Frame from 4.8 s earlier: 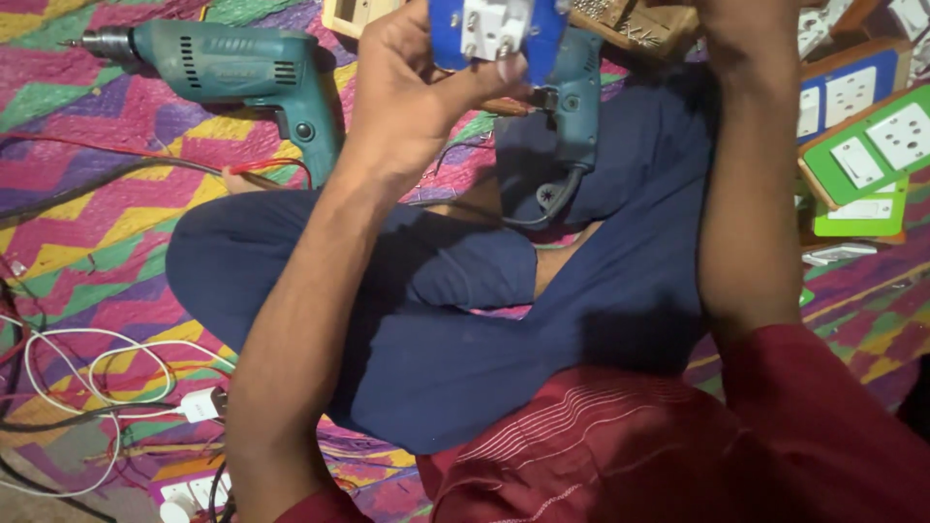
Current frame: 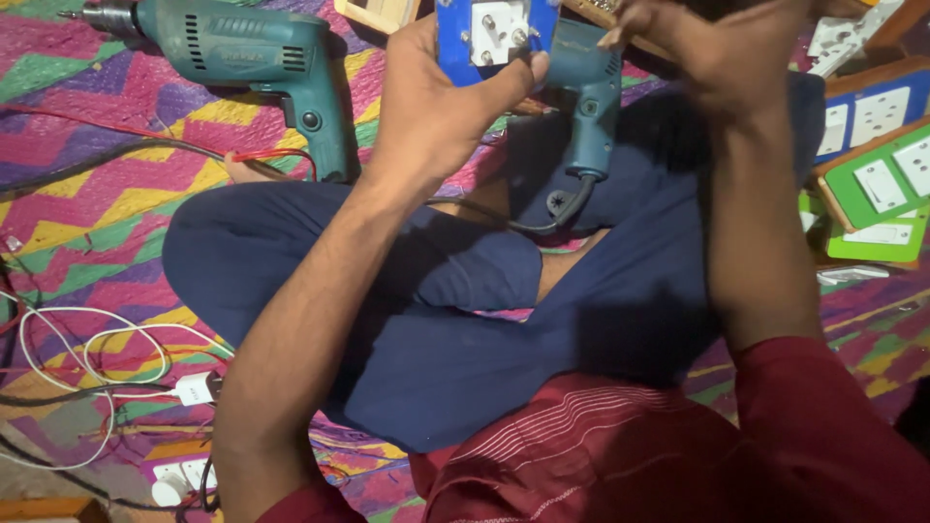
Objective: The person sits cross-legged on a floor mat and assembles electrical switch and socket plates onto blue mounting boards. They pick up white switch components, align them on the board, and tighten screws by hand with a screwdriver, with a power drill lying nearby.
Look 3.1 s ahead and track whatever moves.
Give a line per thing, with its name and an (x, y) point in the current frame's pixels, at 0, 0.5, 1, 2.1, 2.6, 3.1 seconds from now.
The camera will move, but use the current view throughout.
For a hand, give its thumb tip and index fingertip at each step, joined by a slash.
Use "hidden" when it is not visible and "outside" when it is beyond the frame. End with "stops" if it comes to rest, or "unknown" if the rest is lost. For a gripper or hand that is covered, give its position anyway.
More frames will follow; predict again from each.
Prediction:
blue switch and socket plate: (496, 15) (505, 22) (515, 30) outside outside outside
small metal nut: hidden (568, 63) (548, 64) hidden hidden (529, 3)
left hand: (536, 63)/(525, 50) (540, 67)/(536, 44) (550, 88)/(549, 57) (526, 60)/(534, 33) (531, 57)/(534, 28) (521, 48)/(522, 13)
right hand: (643, 11)/(643, 9) (578, 49)/(588, 39) (551, 52)/(563, 35) (539, 49)/(541, 29) (551, 35)/(549, 27) (570, 51)/(548, 23)

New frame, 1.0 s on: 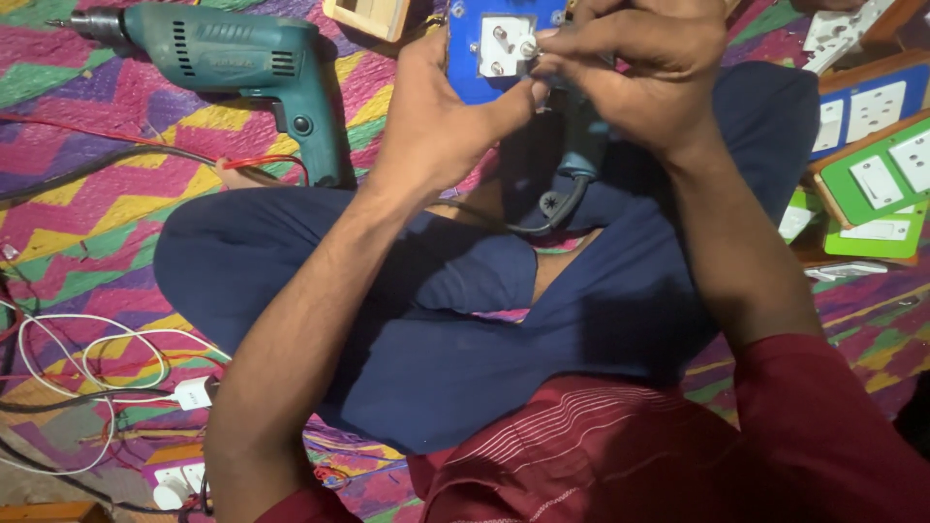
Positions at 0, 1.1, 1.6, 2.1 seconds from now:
blue switch and socket plate: (503, 29) outside outside outside
small metal nut: (536, 62) hidden hidden (515, 1)
left hand: (539, 86)/(537, 55) (515, 59)/(523, 31) (520, 55)/(522, 26) (509, 47)/(509, 11)
right hand: (539, 50)/(550, 33) (527, 47)/(528, 27) (539, 33)/(537, 25) (558, 49)/(535, 21)

